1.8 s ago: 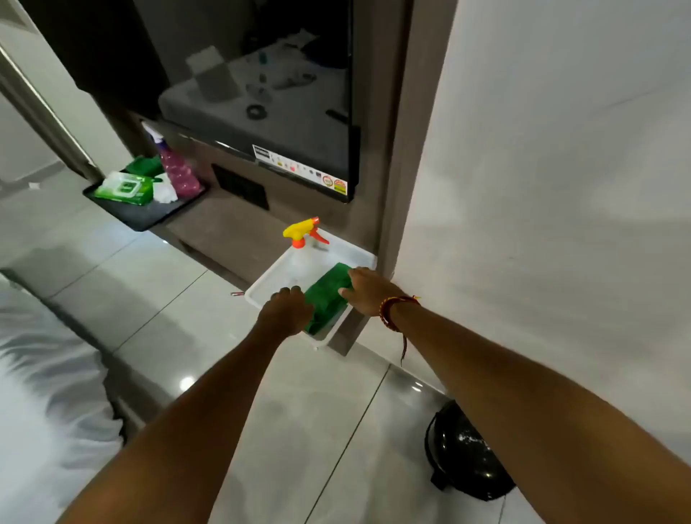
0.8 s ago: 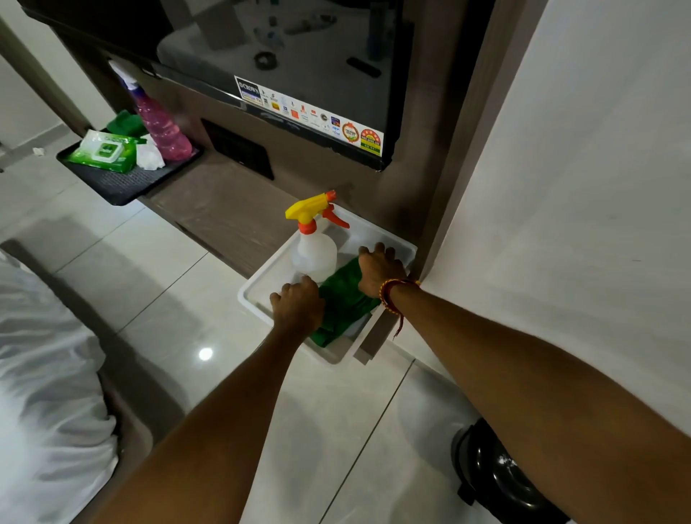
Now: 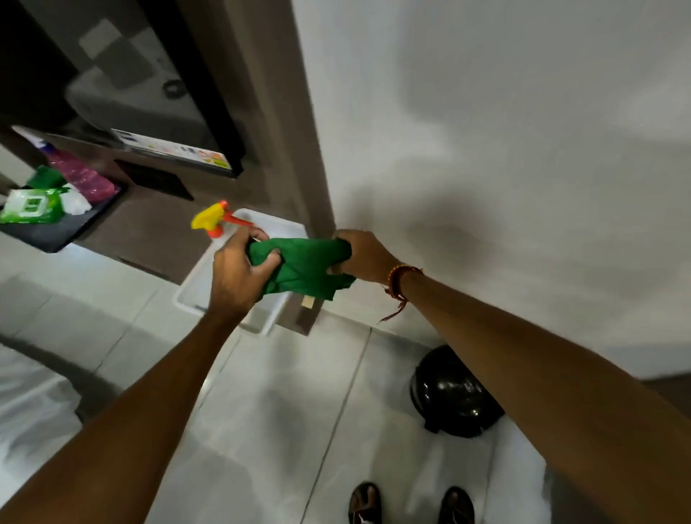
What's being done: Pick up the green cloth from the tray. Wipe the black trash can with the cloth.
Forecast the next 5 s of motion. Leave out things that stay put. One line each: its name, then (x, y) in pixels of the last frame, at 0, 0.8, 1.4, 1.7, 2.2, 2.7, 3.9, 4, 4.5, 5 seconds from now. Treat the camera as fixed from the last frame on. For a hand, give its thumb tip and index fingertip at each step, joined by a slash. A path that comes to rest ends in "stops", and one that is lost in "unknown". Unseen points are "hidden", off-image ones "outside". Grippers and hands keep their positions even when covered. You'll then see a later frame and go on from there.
green cloth: (301, 266) (465, 413) (461, 403) (462, 395) (473, 366) (449, 375) (469, 386) (471, 383) (462, 363) (483, 369)
left hand: (278, 251)/(265, 242) (439, 400)/(439, 388) (452, 418)/(449, 396) (453, 408)/(452, 388) (464, 376)/(466, 357) (451, 406)/(441, 367) (440, 407)/(432, 365) stops
right hand: (329, 273)/(334, 254) (485, 420)/(496, 411) (464, 423)/(473, 403) (465, 414)/(475, 395) (475, 380)/(485, 363) (446, 394)/(461, 370) (466, 408)/(484, 391) (464, 400)/(487, 387) (445, 374)/(453, 355) (469, 374)/(481, 362)

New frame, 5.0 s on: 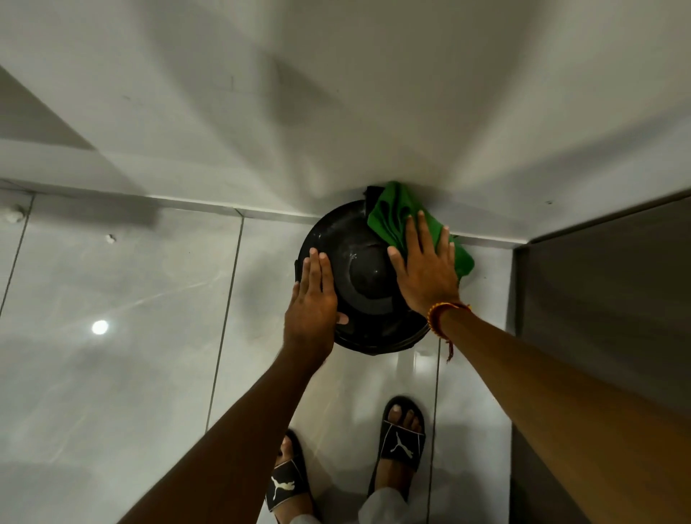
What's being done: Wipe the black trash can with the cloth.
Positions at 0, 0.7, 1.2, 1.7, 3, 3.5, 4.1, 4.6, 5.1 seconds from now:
green cloth: (417, 230) (364, 212) (392, 260) (434, 235) (415, 218) (369, 218) (340, 236) (431, 252) (400, 302)
left hand: (344, 317)/(321, 254) (349, 316)/(324, 258) (351, 314)/(323, 257) (352, 317)/(324, 258) (351, 317)/(326, 257) (347, 314)/(324, 259) (343, 308)/(319, 266) (350, 315)/(323, 263) (335, 297)/(325, 266)
right hand: (392, 247)/(412, 219) (335, 224)/(337, 204) (372, 285)/(378, 252) (422, 261)/(434, 244) (402, 226)/(413, 218) (338, 230)/(334, 207) (322, 259)/(308, 236) (405, 259)/(419, 232) (372, 337)/(367, 296)

